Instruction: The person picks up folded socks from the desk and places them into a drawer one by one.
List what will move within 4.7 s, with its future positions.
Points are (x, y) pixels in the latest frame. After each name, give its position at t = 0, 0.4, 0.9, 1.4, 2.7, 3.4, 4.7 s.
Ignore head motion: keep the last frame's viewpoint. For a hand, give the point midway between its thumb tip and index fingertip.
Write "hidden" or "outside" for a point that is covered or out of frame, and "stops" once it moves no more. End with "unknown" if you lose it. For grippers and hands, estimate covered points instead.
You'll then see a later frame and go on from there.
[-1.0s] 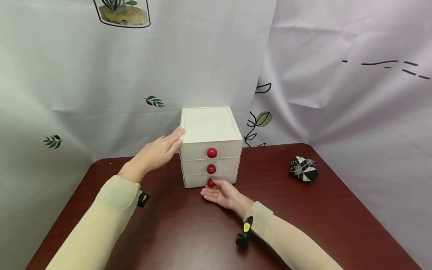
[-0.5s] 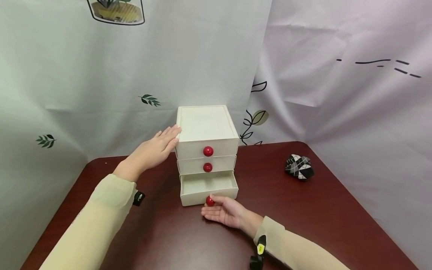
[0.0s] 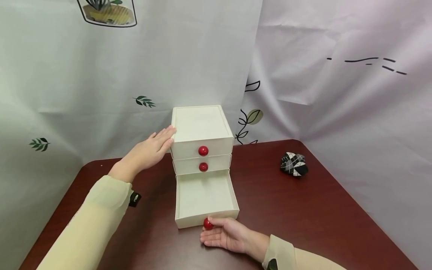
folded black and white argyle socks: (294, 164) (294, 164) (294, 164) (294, 164) (288, 162) (253, 163) (201, 196)
right hand: (201, 228) (204, 234) (260, 189) (281, 169) (291, 165) (265, 167) (194, 207)

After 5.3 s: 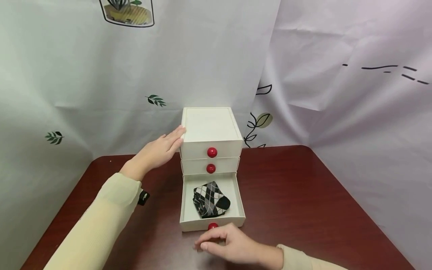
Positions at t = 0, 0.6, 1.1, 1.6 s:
white drawer with red knob: (212, 222) (213, 222) (213, 205) (211, 184)
right hand: (194, 252) (205, 238) (206, 217) (205, 193)

